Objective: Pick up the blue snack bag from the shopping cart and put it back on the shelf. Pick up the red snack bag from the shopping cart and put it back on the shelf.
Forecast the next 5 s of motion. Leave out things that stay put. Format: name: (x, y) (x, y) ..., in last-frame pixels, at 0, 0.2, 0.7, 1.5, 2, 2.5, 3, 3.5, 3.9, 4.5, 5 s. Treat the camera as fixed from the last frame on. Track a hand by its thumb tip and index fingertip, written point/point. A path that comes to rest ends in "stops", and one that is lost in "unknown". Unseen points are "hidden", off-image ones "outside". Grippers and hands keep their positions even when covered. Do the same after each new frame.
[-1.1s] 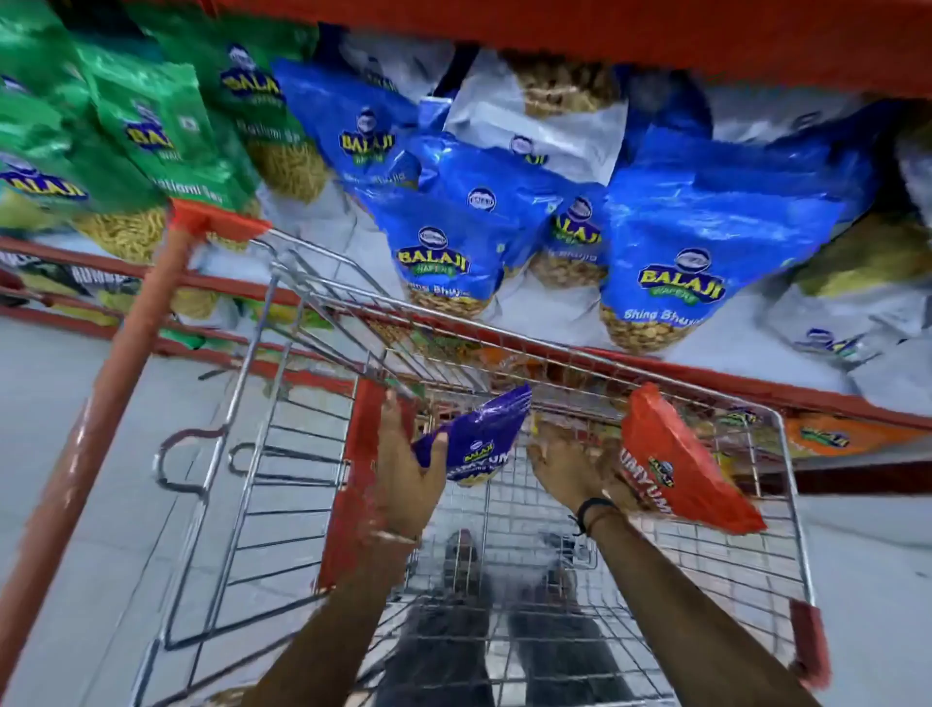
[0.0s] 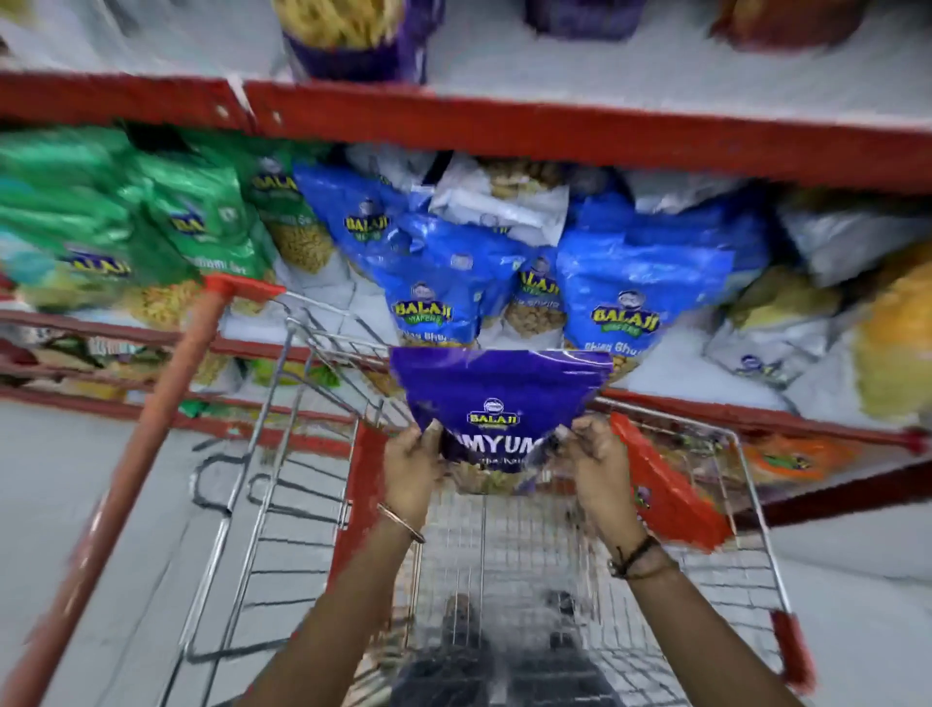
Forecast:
dark blue Numyums snack bag: (495, 420) (536, 342) outside outside outside stops
red Numyums snack bag: (667, 488) (667, 488) (667, 488) (667, 488) (667, 488) (667, 488) (664, 483) (673, 474) (927, 350) outside outside
left hand: (438, 426)/(450, 427) (455, 340)/(485, 359) outside outside outside (586, 429)/(590, 420) (596, 489)/(603, 465) (587, 477)/(597, 456) (669, 329)/(706, 331) outside outside
right hand: (553, 429)/(561, 434) (620, 359)/(636, 364) outside outside outside/(701, 0) (677, 518)/(673, 519) (659, 529)/(667, 525) (700, 515)/(718, 522) (924, 389)/outside outside outside

